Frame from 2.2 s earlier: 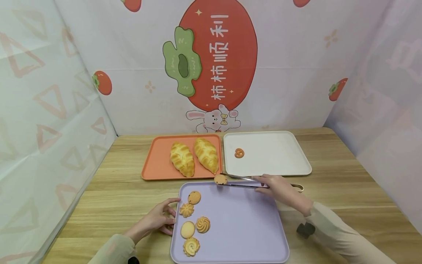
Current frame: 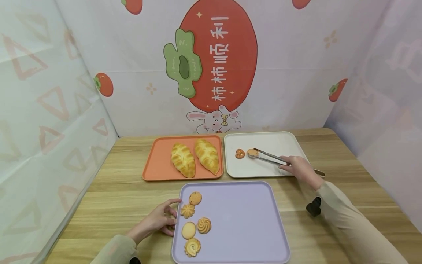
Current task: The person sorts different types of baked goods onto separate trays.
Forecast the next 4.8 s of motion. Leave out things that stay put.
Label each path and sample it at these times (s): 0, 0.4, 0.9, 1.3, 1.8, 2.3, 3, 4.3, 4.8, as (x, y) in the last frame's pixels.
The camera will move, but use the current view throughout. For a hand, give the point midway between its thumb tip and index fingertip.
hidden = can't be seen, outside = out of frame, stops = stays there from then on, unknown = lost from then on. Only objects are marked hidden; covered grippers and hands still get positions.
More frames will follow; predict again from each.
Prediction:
metal tongs: (282, 161) (283, 162) (284, 162) (284, 162) (284, 162) (281, 164) (272, 169) (237, 186) (231, 188)
right hand: (280, 165) (282, 166) (282, 166) (282, 165) (281, 166) (279, 166) (270, 171) (236, 189) (229, 190)

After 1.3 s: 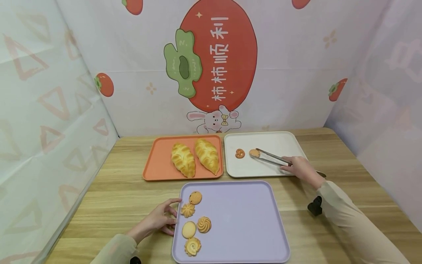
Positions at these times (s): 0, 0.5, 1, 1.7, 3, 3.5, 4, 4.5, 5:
metal tongs: (284, 162) (283, 162) (280, 163) (272, 169) (237, 185) (231, 187) stops
right hand: (282, 165) (281, 165) (279, 165) (270, 171) (236, 188) (229, 190) stops

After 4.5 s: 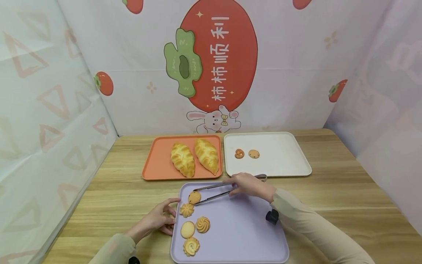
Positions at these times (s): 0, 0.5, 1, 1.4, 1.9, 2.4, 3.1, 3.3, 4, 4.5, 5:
metal tongs: (228, 188) (228, 188) (228, 186) (232, 184) (238, 179) (249, 171) (268, 164) (273, 162) (290, 158) (298, 160) (303, 162)
round chocolate chip cookie: (194, 197) (195, 197) (195, 195) (198, 191) (203, 182) (214, 171) (232, 159) (238, 157) (255, 151) (263, 149) (268, 152)
right hand: (227, 191) (227, 191) (227, 190) (230, 187) (236, 181) (247, 173) (266, 165) (271, 164) (288, 160) (295, 160) (299, 162)

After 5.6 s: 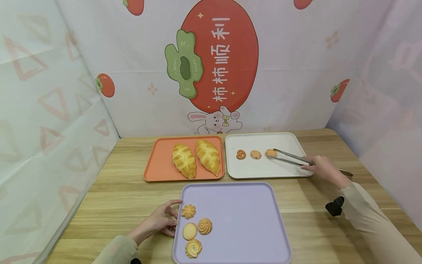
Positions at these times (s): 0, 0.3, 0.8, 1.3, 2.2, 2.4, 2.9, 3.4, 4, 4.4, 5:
metal tongs: (306, 163) (306, 163) (306, 164) (303, 165) (282, 172) (277, 174) (267, 183) (254, 193) (245, 205) (241, 209) (239, 211)
right hand: (303, 164) (304, 164) (303, 165) (298, 167) (279, 174) (275, 177) (266, 186) (253, 196) (244, 209) (241, 211) (238, 214)

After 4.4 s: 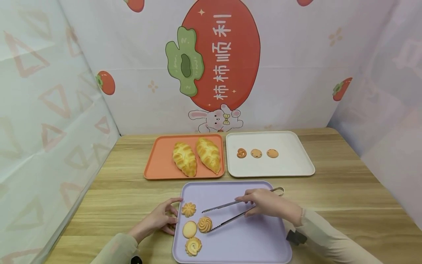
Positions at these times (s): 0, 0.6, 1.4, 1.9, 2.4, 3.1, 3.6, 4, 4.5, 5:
metal tongs: (241, 208) (239, 210) (239, 207) (242, 204) (246, 196) (259, 184) (268, 179) (279, 174) (293, 170) (305, 166)
swirl butter cookie: (205, 224) (205, 224) (205, 220) (206, 214) (210, 203) (222, 184) (231, 175) (242, 167) (256, 159) (268, 154)
right hand: (241, 210) (238, 213) (238, 211) (241, 207) (245, 199) (258, 187) (266, 181) (277, 177) (290, 172) (302, 168)

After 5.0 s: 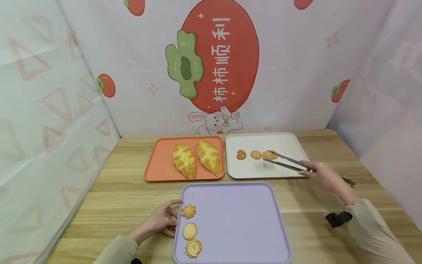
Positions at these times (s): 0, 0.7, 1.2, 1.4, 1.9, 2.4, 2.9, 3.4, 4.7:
metal tongs: (304, 167) (317, 168) (320, 169) (321, 169) (321, 169) (320, 169) (317, 167) (307, 168) (271, 180)
swirl butter cookie: (268, 155) (282, 154) (287, 154) stops
right hand: (301, 169) (314, 167) (316, 169) (317, 169) (317, 170) (316, 168) (313, 167) (303, 169) (268, 181)

